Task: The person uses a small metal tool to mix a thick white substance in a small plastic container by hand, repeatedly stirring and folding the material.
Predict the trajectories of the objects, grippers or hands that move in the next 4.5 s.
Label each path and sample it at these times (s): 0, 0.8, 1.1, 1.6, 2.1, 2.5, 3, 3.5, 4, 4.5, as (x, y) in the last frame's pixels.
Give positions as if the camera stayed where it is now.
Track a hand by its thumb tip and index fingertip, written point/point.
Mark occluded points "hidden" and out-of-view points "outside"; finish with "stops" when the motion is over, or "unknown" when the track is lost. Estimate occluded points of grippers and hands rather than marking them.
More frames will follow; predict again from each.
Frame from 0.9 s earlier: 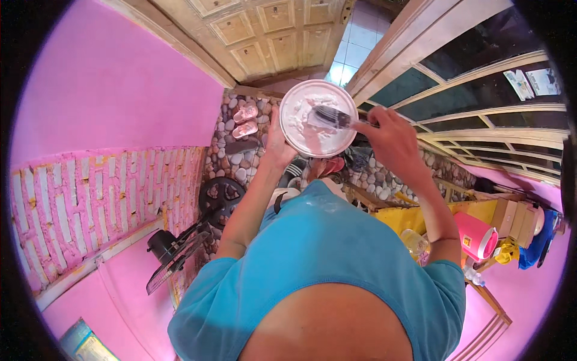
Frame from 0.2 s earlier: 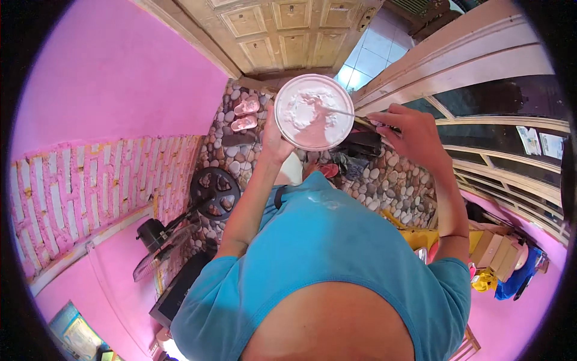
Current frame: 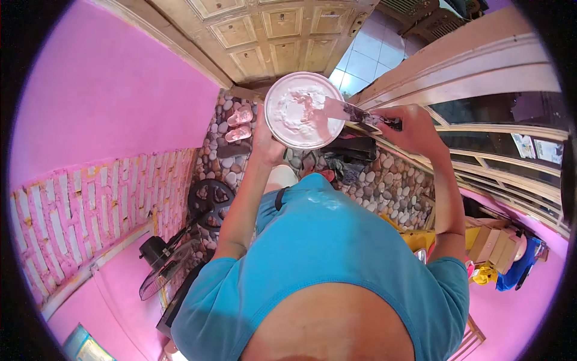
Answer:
round white plastic container of putty: (305, 110) (297, 60) (296, 58) (301, 50) (324, 43) (342, 38) (350, 37) (406, 22) (395, 40) (391, 73)
metal putty knife with black handle: (359, 116) (319, 79) (321, 66) (318, 62) (337, 64) (349, 67) (350, 66) (396, 43) (382, 54) (376, 85)
cream paneled wooden door: (266, 36) (266, 36) (266, 36) (266, 36) (266, 36) (266, 36) outside outside outside outside
left hand: (261, 102)/(288, 94) (259, 58)/(284, 52) (255, 57)/(284, 52) (262, 42)/(290, 42) unknown
right hand: (382, 123)/(376, 112) (325, 88)/(328, 80) (333, 79)/(332, 81) (328, 74)/(329, 80) (352, 57)/(341, 62) (364, 61)/(357, 57) (367, 62)/(360, 58) (409, 44)/(407, 42) (394, 57)/(395, 56) (381, 89)/(381, 88)

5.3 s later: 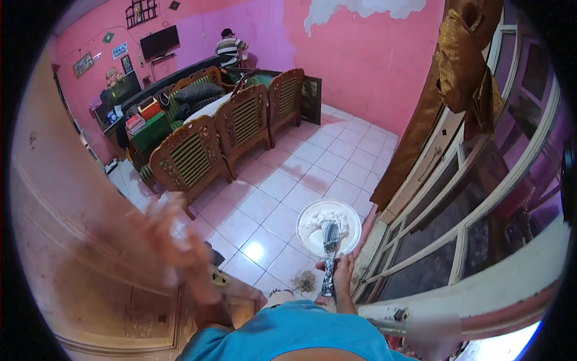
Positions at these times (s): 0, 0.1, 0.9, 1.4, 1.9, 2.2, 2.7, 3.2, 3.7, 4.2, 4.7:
round white plastic container of putty: (329, 228) (335, 228) (375, 172) (359, 138) (367, 119) (367, 113) (365, 105) (367, 104) (364, 102) (364, 102) (364, 106)
metal putty knife with black handle: (330, 256) (334, 256) (366, 194) (355, 153) (364, 129) (364, 120) (361, 111) (362, 112) (356, 108) stops
cream paneled wooden door: (95, 266) (129, 126) (129, 126) (129, 126) hidden hidden hidden hidden hidden hidden hidden
left hand: (182, 234)/(172, 210) (250, 209)/(259, 202) (297, 129)/(316, 141) (287, 87)/(310, 94) (308, 61)/(332, 69) (316, 48)/(336, 51) (316, 52)/(332, 56) (311, 57)/(328, 57) (310, 52)/(318, 57) (309, 50)/(320, 51) (312, 51)/(323, 51)
right hand: (339, 253)/(334, 246) (346, 255)/(343, 248) (376, 192)/(374, 193) (363, 151)/(358, 151) (373, 127)/(369, 129) (370, 119)/(368, 121) (368, 108)/(364, 112) (368, 108)/(367, 112) (362, 105)/(362, 108) (361, 106)/(362, 109) (363, 110)/(362, 114)

